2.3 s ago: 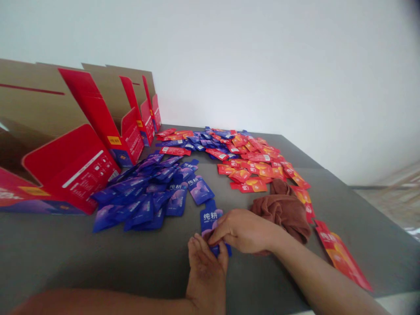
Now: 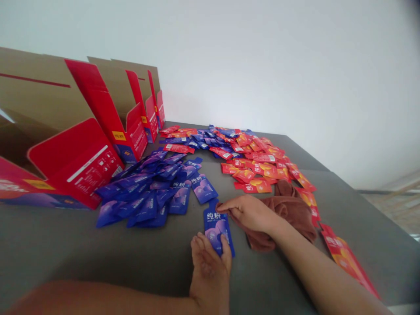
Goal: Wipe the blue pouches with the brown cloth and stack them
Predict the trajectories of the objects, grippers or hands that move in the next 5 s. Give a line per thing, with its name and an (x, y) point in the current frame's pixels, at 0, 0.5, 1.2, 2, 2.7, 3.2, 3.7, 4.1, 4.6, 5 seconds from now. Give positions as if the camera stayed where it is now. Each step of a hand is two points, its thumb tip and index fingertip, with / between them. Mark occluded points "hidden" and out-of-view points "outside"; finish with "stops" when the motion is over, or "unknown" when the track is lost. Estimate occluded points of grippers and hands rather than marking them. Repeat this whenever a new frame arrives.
right hand: (231, 211)/(216, 214) (229, 222)/(214, 229) (231, 212)/(217, 215) (225, 234)/(209, 242) (227, 223)/(211, 228) (223, 232)/(207, 239) (226, 223)/(211, 227) (231, 211)/(217, 214) (226, 224)/(210, 228) (230, 214)/(216, 215)

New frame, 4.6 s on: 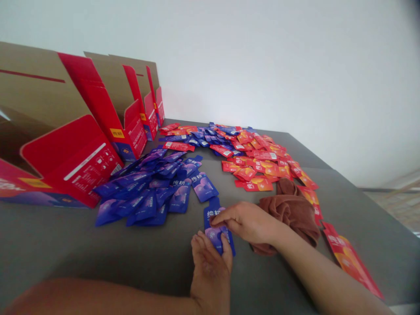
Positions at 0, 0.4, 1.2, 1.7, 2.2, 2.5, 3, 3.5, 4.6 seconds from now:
right hand: (226, 223)/(211, 227) (230, 212)/(217, 213) (227, 231)/(212, 238) (229, 215)/(213, 216) (230, 211)/(215, 211) (229, 227)/(213, 235) (230, 215)/(213, 215) (229, 213)/(214, 213) (230, 226)/(212, 229)

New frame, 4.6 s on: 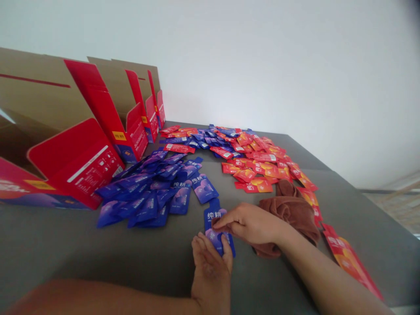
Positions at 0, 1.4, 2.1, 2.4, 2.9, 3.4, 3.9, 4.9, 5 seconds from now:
left hand: (210, 259)/(219, 240) (218, 257)/(219, 241) (213, 258)/(220, 241) (212, 257)/(220, 239) (212, 258)/(221, 240) (213, 259)/(220, 241) (211, 258)/(220, 239) (219, 258)/(219, 242) (218, 258)/(220, 240)
right hand: (230, 227)/(212, 231) (230, 231)/(212, 238) (229, 232)/(211, 238) (230, 214)/(215, 211) (229, 222)/(212, 224) (228, 233)/(210, 237) (232, 214)/(215, 212) (230, 236)/(212, 243) (229, 228)/(212, 232)

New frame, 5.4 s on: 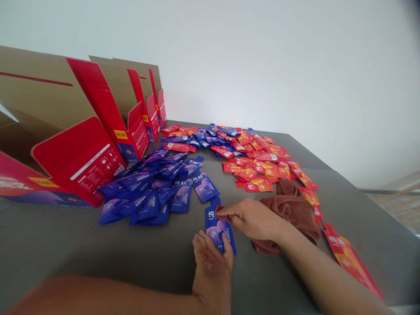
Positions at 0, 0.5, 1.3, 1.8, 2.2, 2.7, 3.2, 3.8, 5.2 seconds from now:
left hand: (219, 254)/(220, 238) (215, 256)/(220, 238) stops
right hand: (231, 218)/(215, 218) (231, 213)/(216, 211) (232, 211)/(217, 208) (230, 219)/(213, 218) (230, 225)/(212, 225) (232, 214)/(217, 210) (229, 217)/(213, 216) (228, 222)/(211, 220) (228, 227)/(210, 222)

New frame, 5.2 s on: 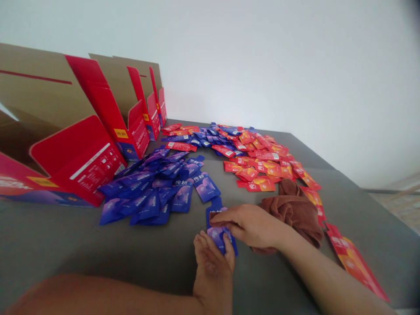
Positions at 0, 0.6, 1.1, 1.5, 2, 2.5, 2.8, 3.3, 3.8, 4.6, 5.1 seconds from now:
right hand: (229, 228)/(212, 223) (231, 222)/(218, 223) (231, 229)/(211, 226) (232, 226)/(212, 222) (232, 217)/(213, 211) (233, 220)/(213, 215) (231, 226)/(211, 223) (232, 216)/(214, 211) (233, 220)/(213, 217) (234, 217)/(216, 211) (232, 220)/(214, 217)

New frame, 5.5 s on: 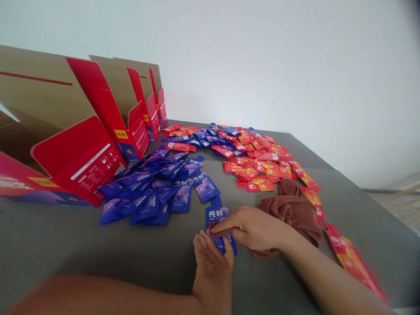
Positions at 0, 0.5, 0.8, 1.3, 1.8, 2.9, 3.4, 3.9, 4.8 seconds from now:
right hand: (231, 230)/(210, 232) (232, 221)/(213, 219) (231, 225)/(213, 226) (231, 231)/(211, 235) (231, 222)/(214, 219) (232, 214)/(215, 210) (232, 232)/(212, 235) (233, 229)/(213, 230) (235, 221)/(216, 222)

